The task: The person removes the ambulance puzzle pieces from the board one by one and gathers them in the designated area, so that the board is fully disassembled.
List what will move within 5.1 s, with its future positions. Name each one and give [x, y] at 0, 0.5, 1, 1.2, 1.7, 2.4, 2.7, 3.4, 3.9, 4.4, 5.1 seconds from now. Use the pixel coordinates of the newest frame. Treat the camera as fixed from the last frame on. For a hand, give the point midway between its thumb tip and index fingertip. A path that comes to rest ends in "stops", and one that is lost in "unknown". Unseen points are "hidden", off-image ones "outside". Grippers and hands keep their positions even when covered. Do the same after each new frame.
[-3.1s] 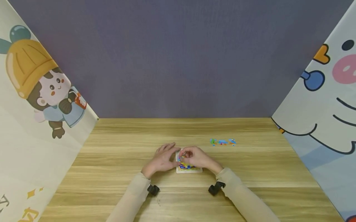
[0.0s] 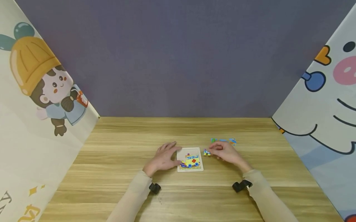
ambulance windshield puzzle piece: [206, 153] [212, 152] [215, 150] stops
right hand: [210, 151] [216, 149] [219, 149] [220, 148] [221, 152] [221, 151] [219, 151] [206, 152] [197, 154] [190, 158] [189, 159]

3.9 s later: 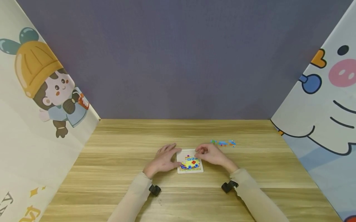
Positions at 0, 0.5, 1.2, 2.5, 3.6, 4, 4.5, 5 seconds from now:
yellow puzzle piece with red siren: [189, 160] [189, 160] [188, 160] [187, 161] [188, 160] [191, 159] [197, 158] [203, 158]
right hand: [197, 156] [190, 159] [189, 161] [189, 158] [190, 158] [194, 157] [200, 156] [207, 155]

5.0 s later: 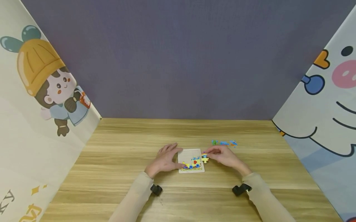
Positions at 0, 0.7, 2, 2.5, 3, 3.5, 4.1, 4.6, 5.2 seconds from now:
yellow puzzle piece with red siren: [205, 158] [216, 154] [224, 152] [225, 152] [225, 152] hidden hidden [226, 152] [226, 152]
right hand: [208, 155] [219, 152] [228, 152] [229, 153] [228, 152] [217, 154] [210, 156] [203, 159] [200, 161]

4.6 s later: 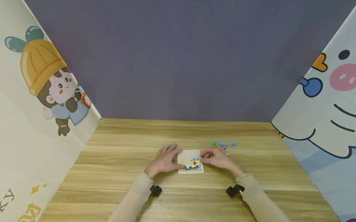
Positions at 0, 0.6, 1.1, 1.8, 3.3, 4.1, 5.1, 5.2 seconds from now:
puzzle piece with red cross: [196, 162] [196, 161] [196, 161] [196, 161] [197, 159] [205, 156] [222, 149] [224, 149]
right hand: [202, 160] [200, 162] [200, 162] [201, 163] [201, 158] [210, 153] [227, 148] [229, 147]

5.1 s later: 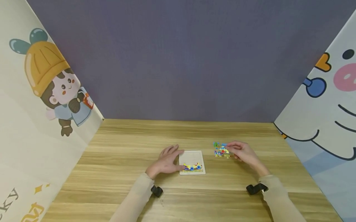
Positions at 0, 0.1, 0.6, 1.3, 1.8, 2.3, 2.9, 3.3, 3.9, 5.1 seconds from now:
puzzle piece with red cross: [224, 150] [225, 150] [232, 151] [237, 154] stops
right hand: [229, 148] [231, 148] [237, 148] [241, 151] [241, 153] [241, 152] [236, 150] [226, 151] [211, 156] [185, 168]

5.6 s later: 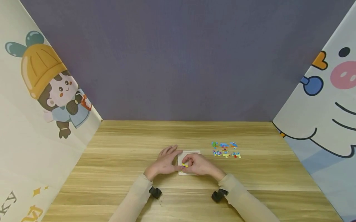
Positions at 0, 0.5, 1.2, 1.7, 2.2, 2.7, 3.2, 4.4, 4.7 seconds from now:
ambulance front bumper puzzle piece: [184, 166] [184, 167] [184, 168] [184, 168] [184, 168] [185, 168] [186, 167] [201, 165] [207, 165]
right hand: [184, 169] [184, 169] [185, 169] [186, 170] [187, 169] [187, 169] [189, 166] [205, 166] [210, 166]

